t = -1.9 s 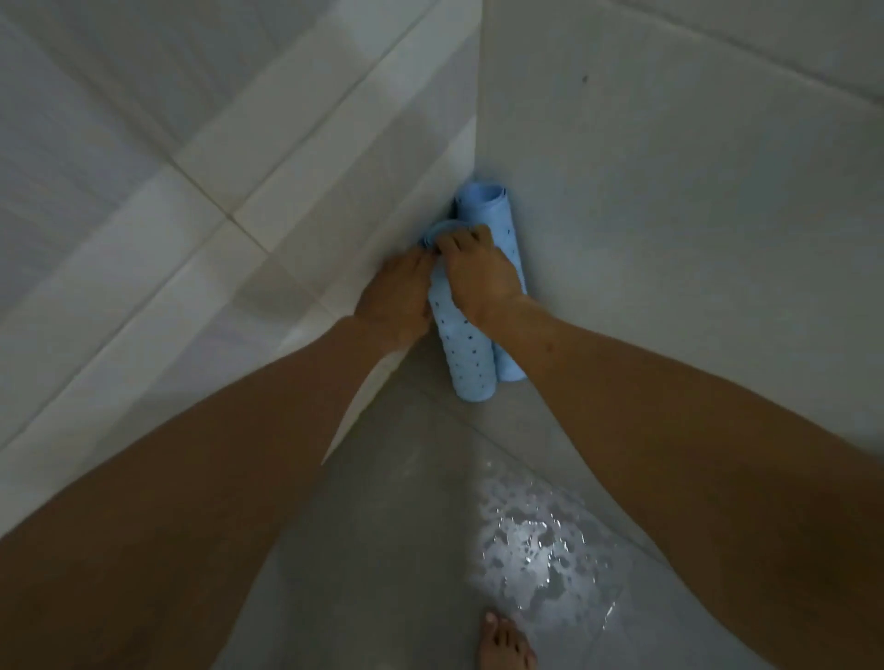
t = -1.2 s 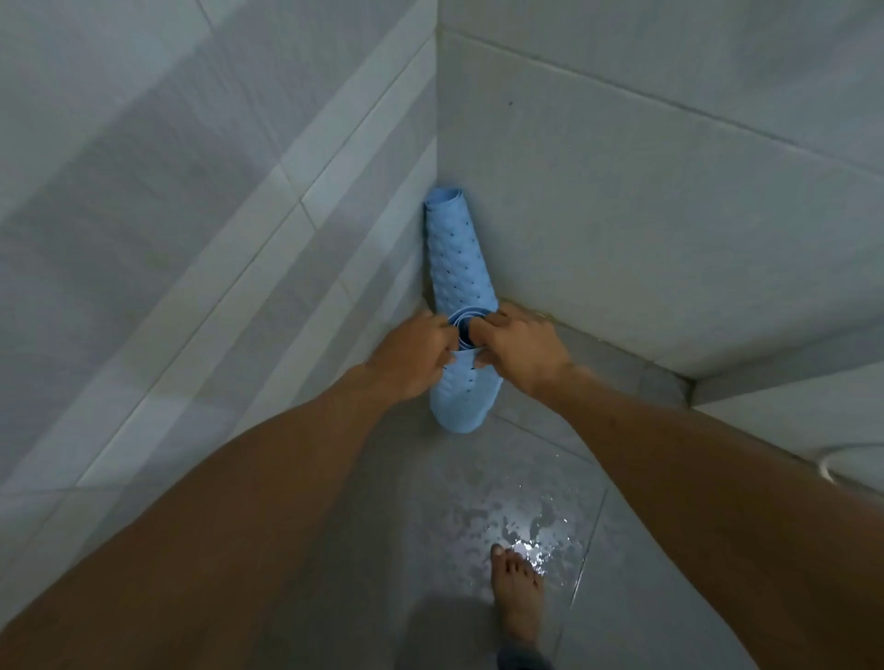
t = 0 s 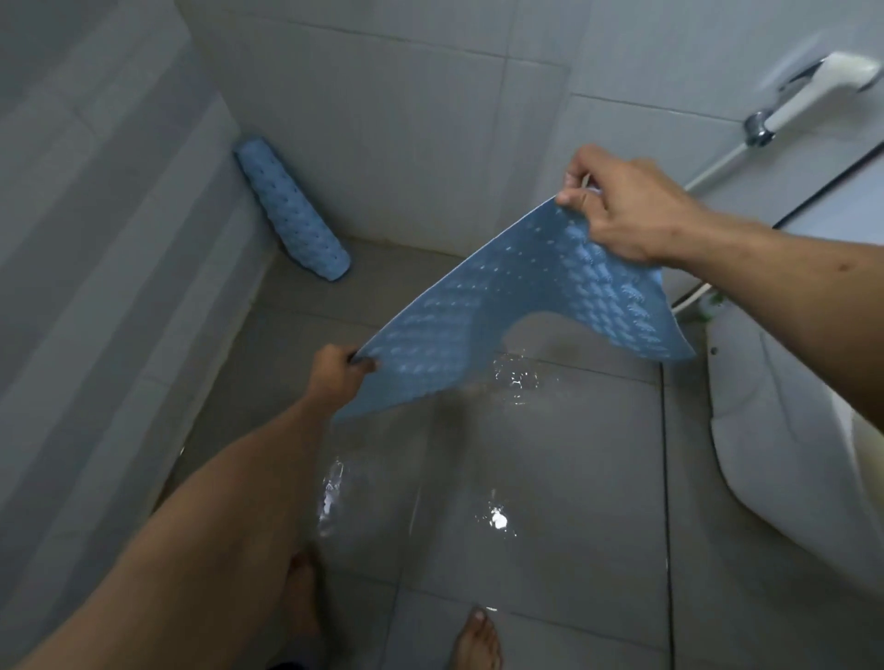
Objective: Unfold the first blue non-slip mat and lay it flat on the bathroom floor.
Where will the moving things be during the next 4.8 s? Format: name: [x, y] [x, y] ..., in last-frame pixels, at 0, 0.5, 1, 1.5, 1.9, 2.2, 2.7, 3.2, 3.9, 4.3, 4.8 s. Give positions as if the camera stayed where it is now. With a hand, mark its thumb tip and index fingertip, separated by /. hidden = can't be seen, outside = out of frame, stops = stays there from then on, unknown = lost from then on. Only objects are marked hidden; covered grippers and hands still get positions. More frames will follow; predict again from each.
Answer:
blue non-slip mat: [508, 297] [462, 426] [434, 426] [435, 423] [447, 374] stops
left hand: [377, 364]/[364, 374] [349, 366]/[329, 365] [379, 358]/[368, 342] [401, 371]/[389, 350] [412, 334]/[403, 315] [417, 324]/[408, 305] [415, 323]/[408, 305] [388, 317]/[381, 299] stops
right hand: [562, 192]/[571, 194] [554, 360]/[564, 361] [529, 372]/[538, 367] [476, 393]/[488, 380] [488, 361]/[499, 349] [492, 348]/[504, 336] [495, 349]/[506, 336] [459, 335]/[474, 321] [403, 314]/[411, 304] [406, 313]/[421, 305] [408, 313]/[419, 305]

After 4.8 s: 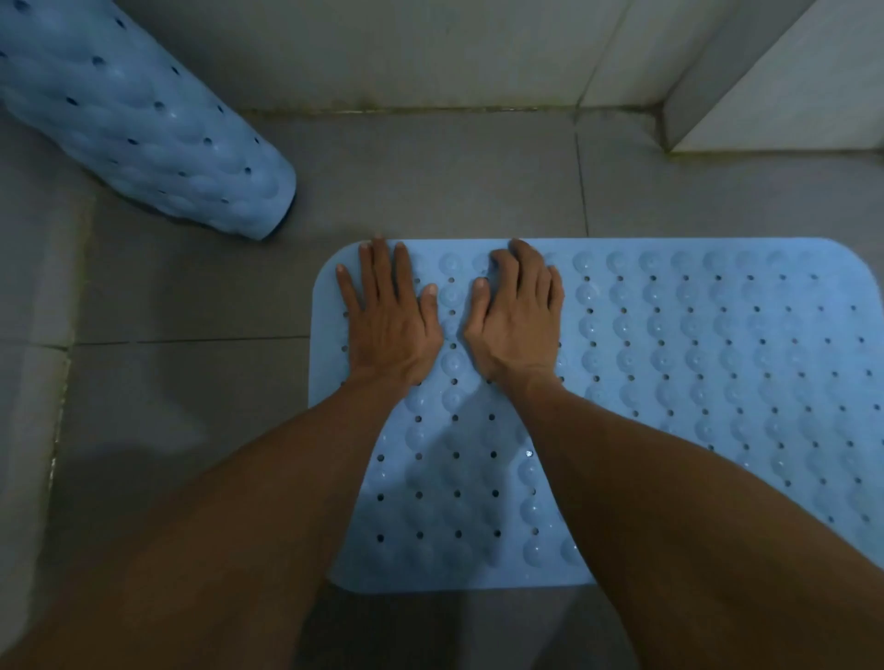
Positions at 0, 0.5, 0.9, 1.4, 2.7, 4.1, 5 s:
left hand: [427, 290]/[393, 253] [424, 284]/[392, 247] [722, 307]/[670, 271] [734, 307]/[683, 272] [597, 444]/[551, 391] [597, 428]/[554, 373] unknown
right hand: [484, 282]/[501, 256] [526, 267]/[524, 249] [791, 300]/[792, 277] [790, 306]/[796, 279] [627, 441]/[639, 390] [646, 438]/[647, 381] unknown

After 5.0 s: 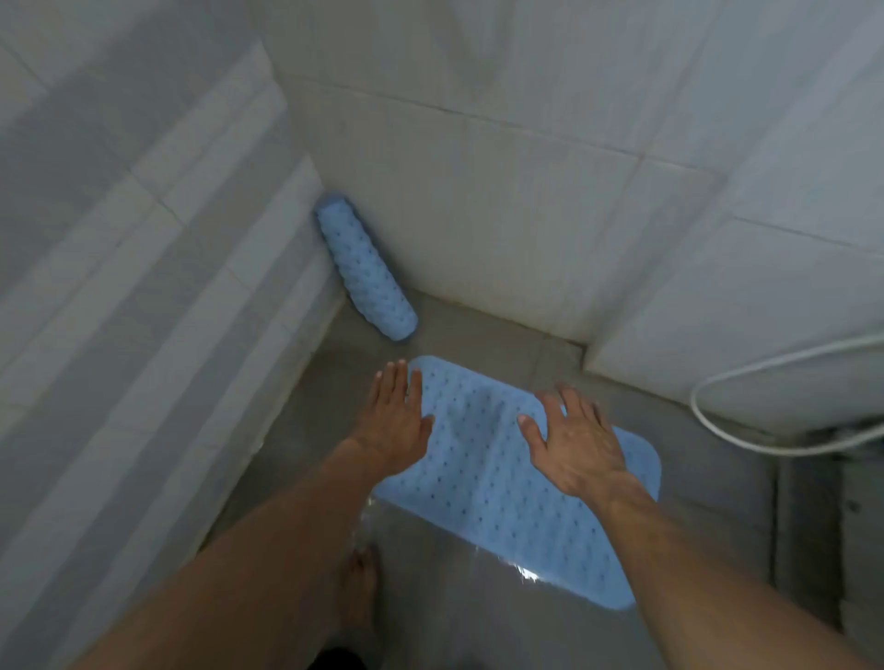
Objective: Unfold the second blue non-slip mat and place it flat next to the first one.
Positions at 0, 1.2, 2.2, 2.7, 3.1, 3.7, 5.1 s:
blue non-slip mat: [365, 269] [392, 291] [504, 411] [485, 463] [405, 520] outside [468, 590]
left hand: [432, 409]/[408, 374] [342, 246]/[327, 215] [512, 363]/[506, 364] [421, 456]/[413, 427] [219, 513]/[214, 494] [291, 663]/[294, 658] [428, 578]/[432, 547]
right hand: [527, 415]/[541, 393] [356, 229]/[345, 213] [604, 432]/[588, 411] [582, 606]/[600, 553] outside outside [530, 635]/[557, 619]

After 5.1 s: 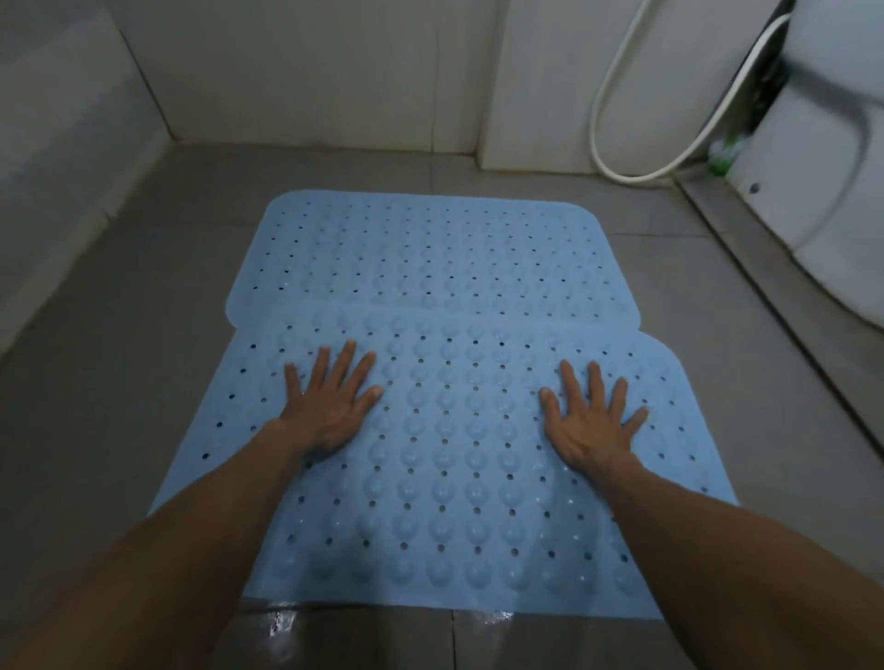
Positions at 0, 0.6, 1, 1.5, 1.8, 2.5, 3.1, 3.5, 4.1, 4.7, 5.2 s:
blue non-slip mat: [445, 449] [444, 482] [443, 484] [419, 485] [425, 491] [444, 477] [455, 471] stops
left hand: [377, 387]/[369, 352] [367, 425]/[357, 382] [365, 427]/[355, 384] [351, 432]/[340, 388] [344, 434]/[333, 389] [347, 425]/[339, 386] [318, 359]/[298, 327] [319, 362]/[306, 342] [321, 362]/[295, 334] [321, 365]/[300, 339] [461, 349]/[428, 326]
right hand: [547, 391]/[568, 367] [549, 415]/[572, 382] [549, 415]/[573, 382] [538, 417]/[562, 382] [533, 420]/[556, 385] [533, 416]/[556, 384] [354, 362]/[375, 330] [361, 358]/[379, 332] [362, 358]/[384, 337] [361, 362]/[383, 341] [539, 367]/[547, 348]

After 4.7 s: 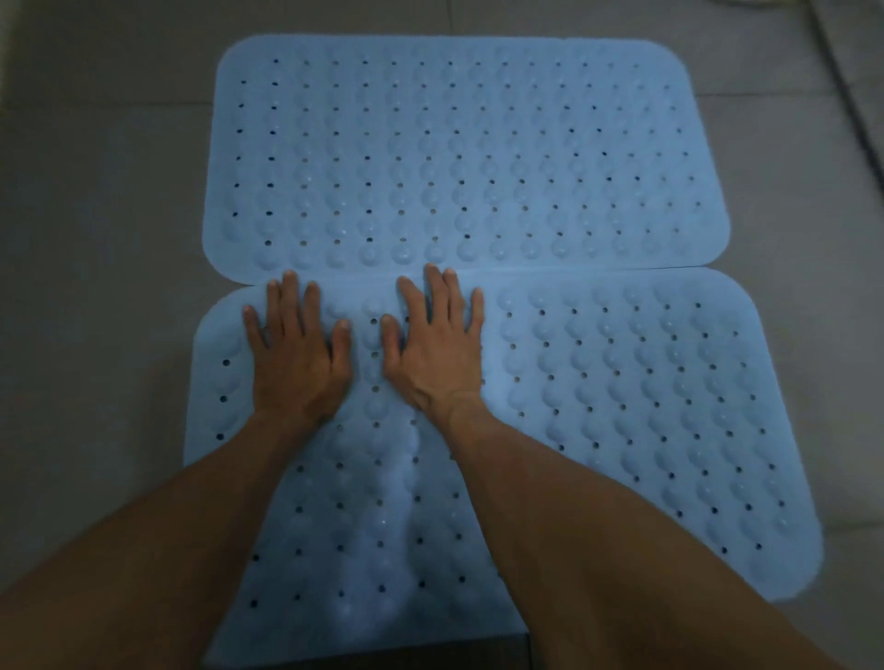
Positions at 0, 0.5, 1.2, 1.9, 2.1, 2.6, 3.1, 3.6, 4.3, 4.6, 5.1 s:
left hand: [342, 324]/[307, 287] [517, 302]/[471, 266] [591, 311]/[553, 267] [587, 318]/[545, 275] [584, 316]/[539, 276] [497, 460]/[456, 416] [492, 457]/[452, 419] [490, 463]/[459, 428] unknown
right hand: [392, 319]/[411, 283] [610, 317]/[615, 284] [632, 303]/[648, 276] [621, 311]/[641, 272] [622, 312]/[641, 273] [538, 446]/[553, 400] stops

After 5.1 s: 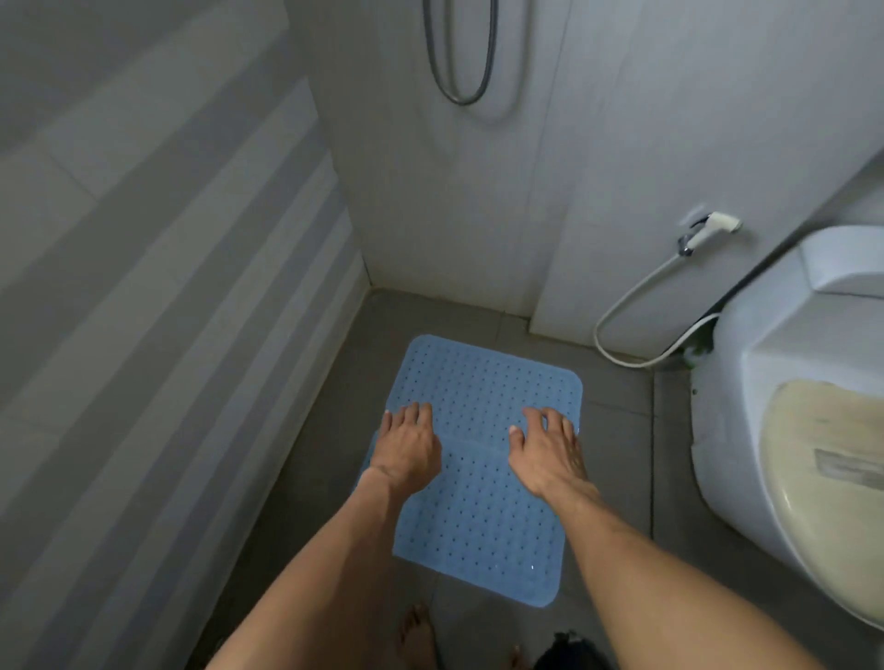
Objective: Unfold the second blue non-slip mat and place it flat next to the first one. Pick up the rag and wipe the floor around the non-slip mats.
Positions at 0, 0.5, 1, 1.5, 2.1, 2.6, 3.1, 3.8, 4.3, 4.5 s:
gray rag: hidden hidden hidden hidden hidden hidden hidden [121, 424] [271, 482] [295, 506]
left hand: [433, 432]/[425, 401] [462, 394]/[435, 353] [308, 487]/[236, 439] unknown
right hand: [515, 425]/[527, 409] [556, 352]/[554, 337] [431, 351]/[423, 334] outside unknown

